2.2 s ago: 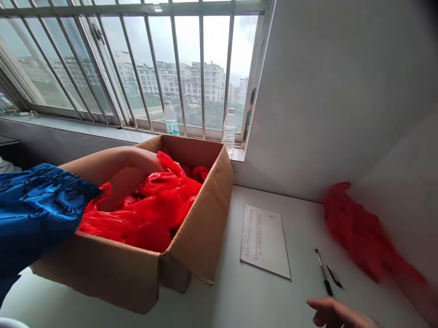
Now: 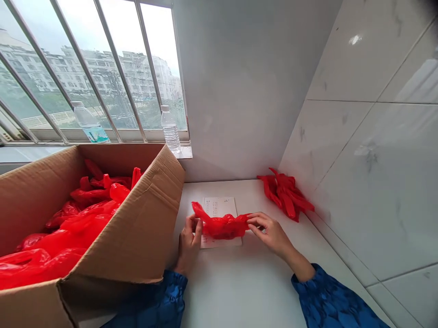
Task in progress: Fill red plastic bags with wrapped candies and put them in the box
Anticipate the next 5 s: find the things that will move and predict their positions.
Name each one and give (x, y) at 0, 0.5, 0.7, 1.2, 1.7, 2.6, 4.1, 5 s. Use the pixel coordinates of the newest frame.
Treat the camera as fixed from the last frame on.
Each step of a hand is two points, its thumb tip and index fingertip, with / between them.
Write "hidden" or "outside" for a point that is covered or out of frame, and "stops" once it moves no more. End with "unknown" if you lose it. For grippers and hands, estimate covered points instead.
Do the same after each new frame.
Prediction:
red plastic bag: (221, 226) (224, 233) (226, 236) (228, 229) (232, 233) (234, 231) (232, 234) (234, 225)
pale candy packet with red pattern: hidden hidden hidden hidden hidden hidden (226, 228) (235, 221)
left hand: (199, 222)/(200, 219) (212, 235)/(216, 220) (224, 243)/(220, 224) (210, 226)/(201, 226) (227, 244)/(230, 237) (211, 227)/(216, 229) (213, 237)/(224, 210) (212, 231)/(214, 202)
right hand: (250, 224)/(246, 226) (232, 236)/(234, 230) (238, 239)/(234, 239) (257, 225)/(256, 228) (240, 237)/(241, 232) (258, 226)/(256, 229) (239, 236)/(227, 227) (243, 219)/(240, 228)

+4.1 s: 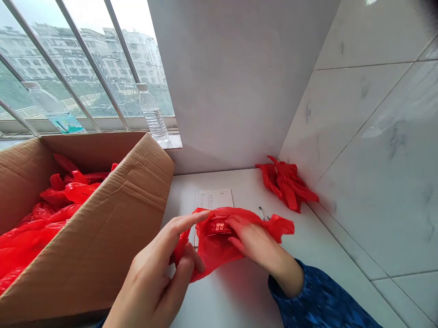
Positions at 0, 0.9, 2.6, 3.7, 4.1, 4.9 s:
red plastic bag: (222, 241) (220, 240) (220, 248) (236, 257) (234, 255) (233, 259)
pale candy packet with red pattern: (219, 227) (228, 220) hidden hidden hidden hidden
red candy packet with white heart and ends: hidden hidden hidden (220, 230) (223, 223) (227, 220)
left hand: (194, 252)/(209, 217) (193, 244)/(196, 206) (208, 248)/(211, 216) (219, 242)/(222, 238) (209, 227)/(200, 249) (209, 227)/(197, 251)
right hand: (234, 236)/(220, 226) (237, 218)/(234, 228) unknown

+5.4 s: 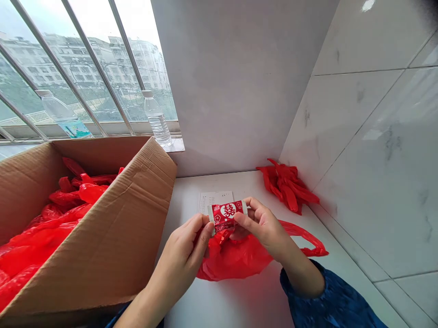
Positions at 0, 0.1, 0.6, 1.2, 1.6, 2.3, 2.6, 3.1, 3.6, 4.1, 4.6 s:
red candy packet with white heart and ends: (227, 212) (228, 213) (227, 215) (227, 212) (228, 215) (226, 218) (226, 221) (221, 215) (233, 218) (229, 229) (229, 222)
left hand: (211, 224)/(204, 245) (211, 224)/(205, 243) (210, 224)/(206, 246) (213, 225)/(207, 247) (214, 227)/(207, 249) (216, 226)/(215, 234) (214, 226)/(202, 239) (208, 225)/(203, 235) (219, 231)/(216, 231) (213, 225)/(212, 233) (218, 227)/(216, 239)
right hand: (237, 211)/(236, 214) (235, 215)/(235, 212) (236, 215)/(237, 212) (243, 210)/(249, 228) (245, 210)/(254, 229) (242, 217)/(250, 239) (235, 225)/(231, 225) (231, 219)/(233, 215) (236, 218)/(227, 224) (231, 231)/(219, 225) (237, 212)/(240, 214)

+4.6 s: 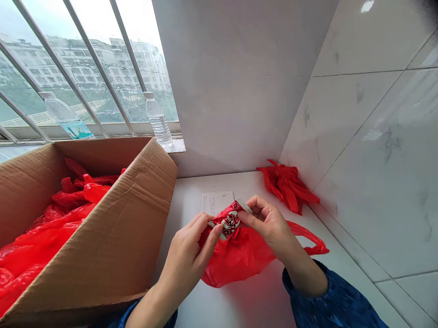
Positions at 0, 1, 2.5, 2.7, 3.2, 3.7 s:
red plastic bag: (236, 257) (236, 257) (235, 241) (237, 242) (238, 263) (234, 259)
red candy packet with white heart and ends: (231, 221) (233, 234) hidden hidden hidden hidden
small red candy with white label: hidden hidden hidden (239, 222) (238, 240) (222, 220)
left hand: (220, 227)/(217, 239) (213, 227)/(211, 249) (207, 224)/(214, 204) (207, 223)/(219, 209) (230, 240)/(225, 251) (222, 229)/(224, 233)
right hand: (238, 212)/(241, 214) (239, 211)/(242, 229) unknown

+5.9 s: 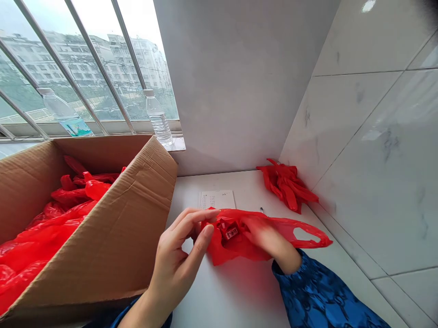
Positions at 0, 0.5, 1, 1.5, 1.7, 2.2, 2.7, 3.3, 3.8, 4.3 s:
red plastic bag: (238, 238) (241, 234) (242, 245) (233, 263) (229, 270) (235, 263) (238, 264) (232, 246) (228, 218) (227, 217)
left hand: (208, 227)/(217, 220) (202, 226)/(208, 221) (199, 247)/(182, 258) (218, 222)/(224, 204) (220, 221)/(220, 202) (235, 240)/(208, 197) (235, 240)/(236, 217) (205, 206)/(204, 202) (194, 189)/(192, 183) (222, 220)/(220, 203)
right hand: (243, 224)/(236, 225) (278, 219)/(269, 203) (301, 235)/(314, 240) (229, 228)/(231, 192) (210, 263)/(212, 204) (238, 207)/(220, 210) (230, 230)/(237, 232) (272, 227)/(282, 240) (262, 209)/(267, 215) (231, 209)/(225, 196)

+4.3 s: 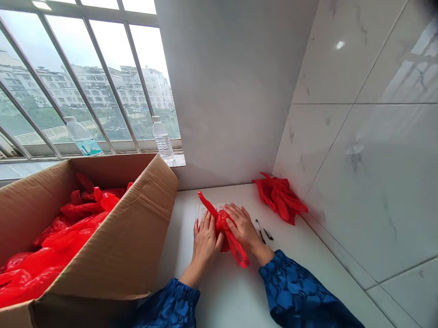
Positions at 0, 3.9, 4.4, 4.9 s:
red plastic bag: (224, 230) hidden (136, 165) (116, 214)

